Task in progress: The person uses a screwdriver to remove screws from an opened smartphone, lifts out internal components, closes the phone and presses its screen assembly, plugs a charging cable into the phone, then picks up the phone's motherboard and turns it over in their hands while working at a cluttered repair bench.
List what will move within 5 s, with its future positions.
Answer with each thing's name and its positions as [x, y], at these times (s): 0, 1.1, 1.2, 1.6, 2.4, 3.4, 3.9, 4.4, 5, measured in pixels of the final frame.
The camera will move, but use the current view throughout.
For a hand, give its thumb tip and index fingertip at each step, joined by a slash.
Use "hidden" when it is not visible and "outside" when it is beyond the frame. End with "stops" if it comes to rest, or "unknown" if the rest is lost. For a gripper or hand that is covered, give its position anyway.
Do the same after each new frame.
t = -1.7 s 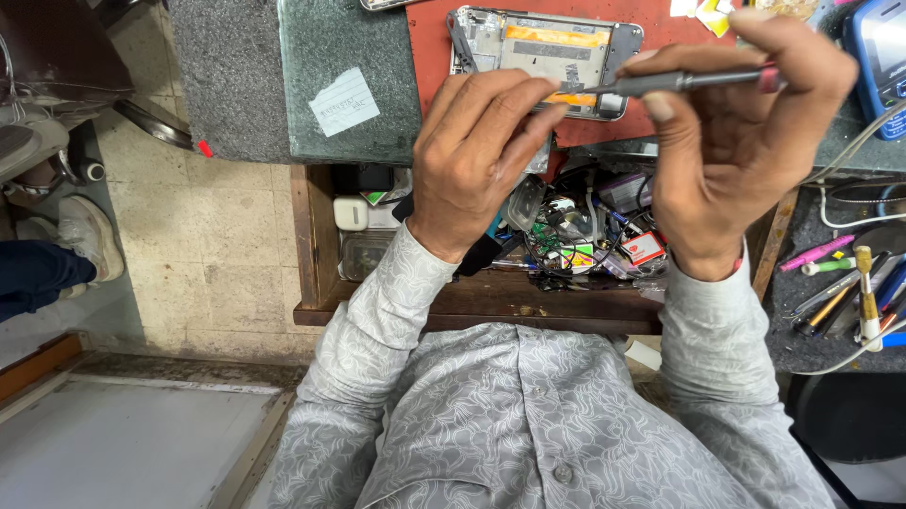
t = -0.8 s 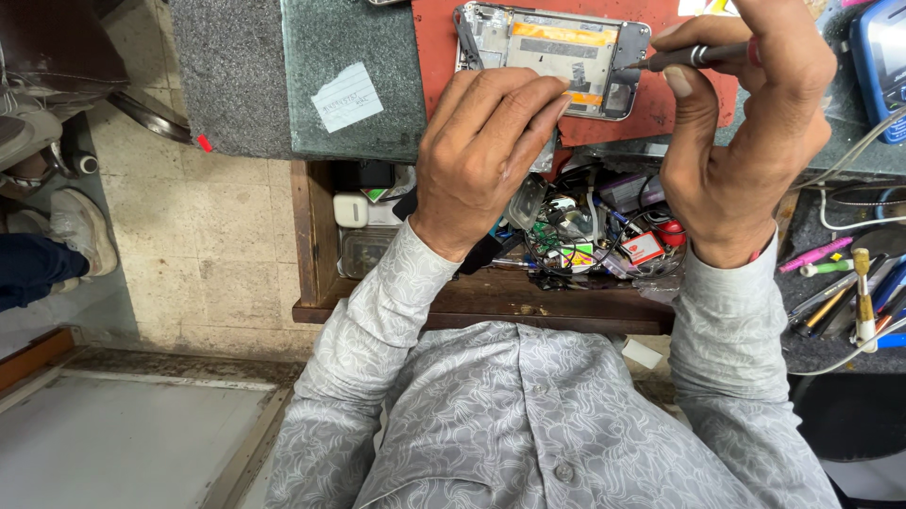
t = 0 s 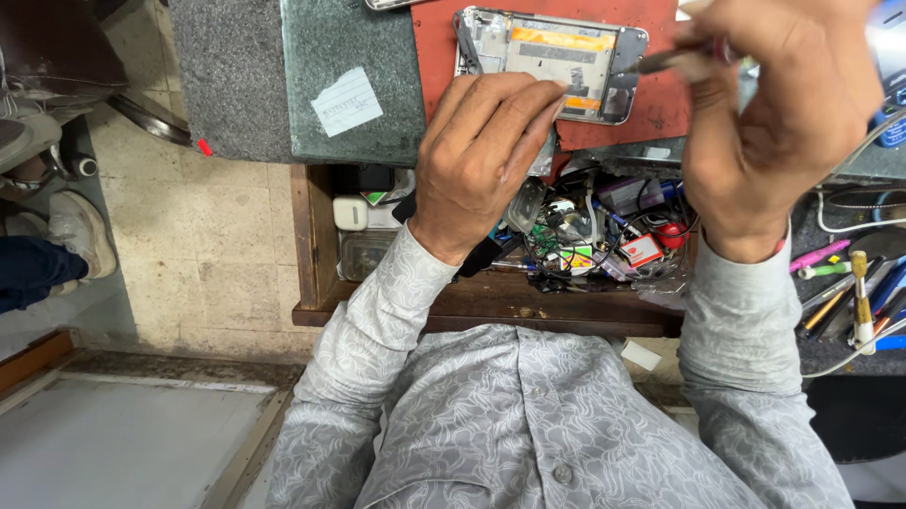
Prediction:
grey precision screwdriver with red cap: [677, 58] [676, 58] [678, 46] [704, 27] [672, 52] [675, 76] [730, 51] [703, 43] [684, 48]
left hand: [551, 107]/[553, 85] [553, 109]/[555, 85] [554, 109]/[556, 84] [539, 101]/[543, 77] [541, 96]/[531, 56] [548, 107]/[548, 85] [563, 113]/[556, 67] [562, 117]/[560, 85] [558, 115]/[561, 86]
right hand: [679, 81]/[705, 35] [653, 68]/[704, 7] [655, 66]/outside [694, 61]/[754, 1] [656, 61]/[756, 2] [655, 83]/[748, 29] [699, 58]/[807, 4] [700, 70]/outside [694, 44]/outside

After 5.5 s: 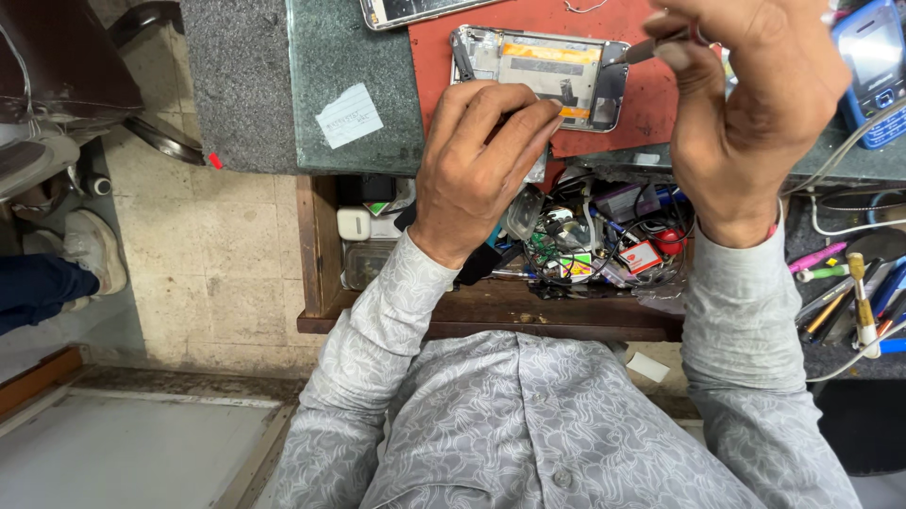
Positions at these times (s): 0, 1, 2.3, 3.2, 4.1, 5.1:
opened smartphone with orange strips: [539, 78] [539, 78] [539, 78] [563, 85] [587, 91] [588, 90]
grey precision screwdriver with red cap: [657, 45] [651, 41] [809, 86] [682, 110] [569, 180] [569, 170]
small black plastic phone bracket: [463, 61] [463, 61] [463, 61] [463, 61] [506, 101] [501, 100]
left hand: [552, 126]/[553, 103] [549, 128]/[550, 107] [433, 88]/[423, 56] [469, 114]/[466, 73] [506, 113]/[498, 73] [506, 114]/[499, 64]
right hand: [676, 41]/[681, 10] [664, 51]/[672, 16] [845, 70]/[817, 61] [604, 142]/[664, 43] [532, 174]/[534, 115] [530, 151]/[539, 134]

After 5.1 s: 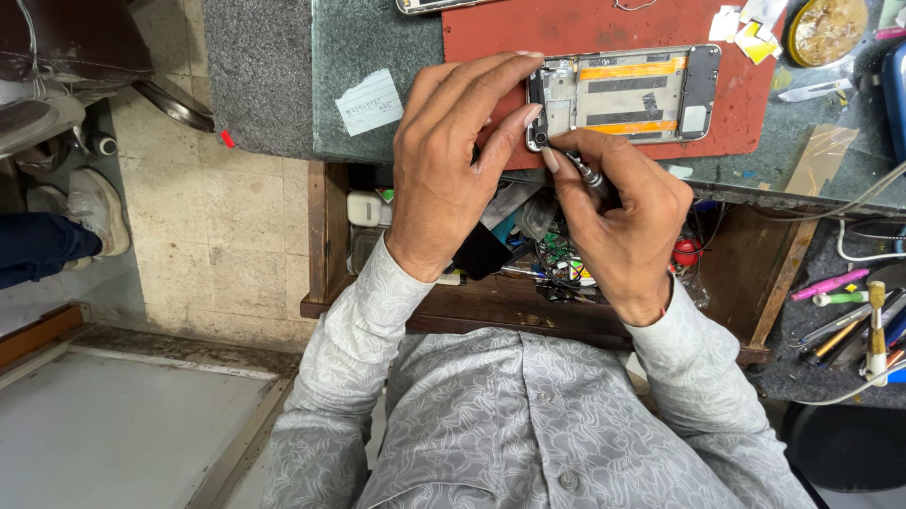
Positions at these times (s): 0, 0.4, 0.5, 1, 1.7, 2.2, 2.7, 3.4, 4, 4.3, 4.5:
grey precision screwdriver with red cap: [593, 178] [588, 176] [586, 175] [608, 170] [601, 87] [602, 79] [592, 196] [588, 194] [582, 192] [595, 188] [602, 146]
left hand: [533, 114]/[532, 61] [535, 120]/[531, 77] [536, 121]/[531, 78] [538, 123]/[532, 78] [538, 126]/[532, 76] [530, 125]/[526, 87] [504, 126]/[524, 85] [528, 126]/[528, 81] [530, 128]/[529, 78] [533, 132]/[531, 79] [529, 136]/[526, 86]
right hand: [555, 154]/[565, 137] [551, 157]/[560, 137] [551, 156]/[560, 137] [581, 144]/[589, 126] [582, 85]/[569, 58] [576, 73]/[575, 54] [568, 173]/[562, 138] [559, 177]/[559, 142] [562, 179]/[559, 148] [570, 158]/[568, 130] [595, 131]/[583, 81]

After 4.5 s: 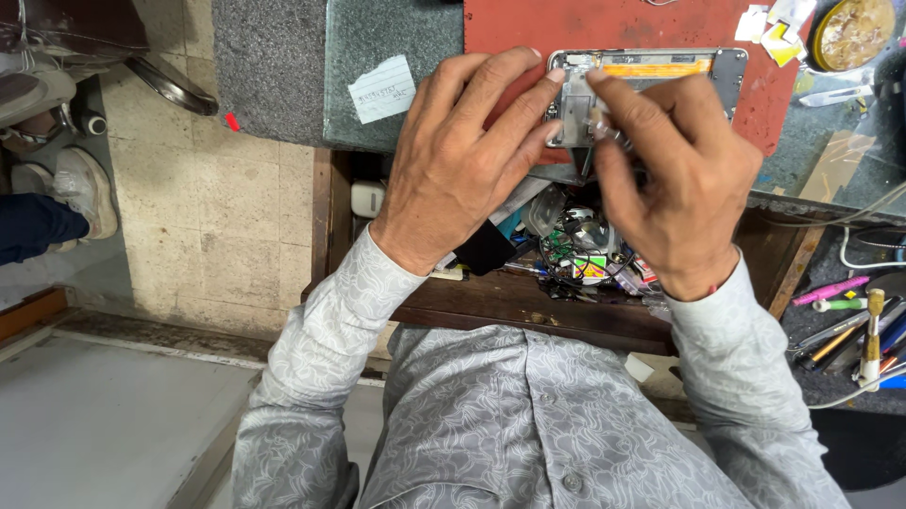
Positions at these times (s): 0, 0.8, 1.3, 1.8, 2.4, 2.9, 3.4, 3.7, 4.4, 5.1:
grey precision screwdriver with red cap: [623, 144] [822, 54] [871, 51] [841, 17] [785, 49] [739, 75] [663, 111] [660, 110] [658, 114] [640, 113]
left hand: [547, 130]/[547, 79] [558, 142]/[546, 79] stops
right hand: [615, 128]/[608, 76] [803, 75]/[828, 47] [842, 24]/outside [766, 30]/outside [760, 31]/outside [699, 85]/[833, 52] [637, 113]/[723, 93] [635, 110]/[717, 93] [632, 113]/[714, 93] [616, 111]/[680, 76]

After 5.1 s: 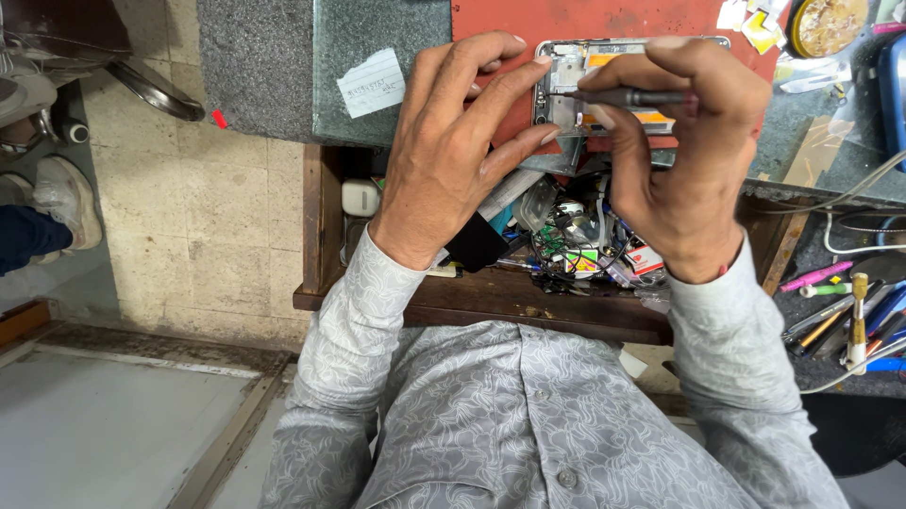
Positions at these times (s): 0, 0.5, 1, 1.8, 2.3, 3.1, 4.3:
grey precision screwdriver with red cap: [627, 98] [582, 86] [576, 82] [570, 87] [583, 81] [628, 92] [894, 70]
left hand: [544, 137]/[535, 69] [549, 134]/[536, 71] [549, 135]/[536, 70] [551, 140]/[537, 62] [547, 151]/[543, 65] [546, 154]/[533, 54] [551, 144]/[549, 45]
right hand: [603, 98]/[665, 58] [600, 65]/[604, 32] [607, 65]/[597, 17] [598, 70]/[586, 41] [610, 75]/[591, 50] [621, 92]/[679, 47] [866, 106]/[895, 89]

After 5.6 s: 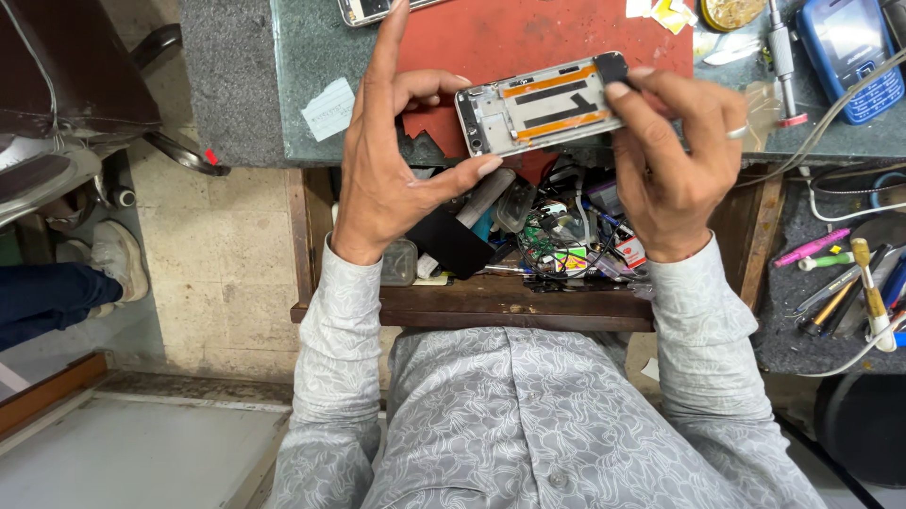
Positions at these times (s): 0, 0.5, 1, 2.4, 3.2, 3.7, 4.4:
opened smartphone with orange strips: [545, 105] [553, 119] [554, 114] [548, 82] [547, 78] [557, 81] [576, 107]
small black plastic phone bracket: [469, 124] [476, 121] [476, 114] [477, 103] [479, 103] [484, 110] hidden
left hand: [498, 161]/[390, 23] [489, 163]/[402, 31] [492, 161]/[406, 31] [494, 158]/[447, 50] [497, 158]/[449, 53] [490, 156]/[463, 78] [494, 156]/[492, 132]
right hand: [617, 115]/[619, 87] [639, 122]/[630, 109] [634, 118]/[632, 109] [530, 155]/[522, 114] [535, 163]/[519, 121] [563, 147]/[575, 102] [615, 110]/[668, 67]

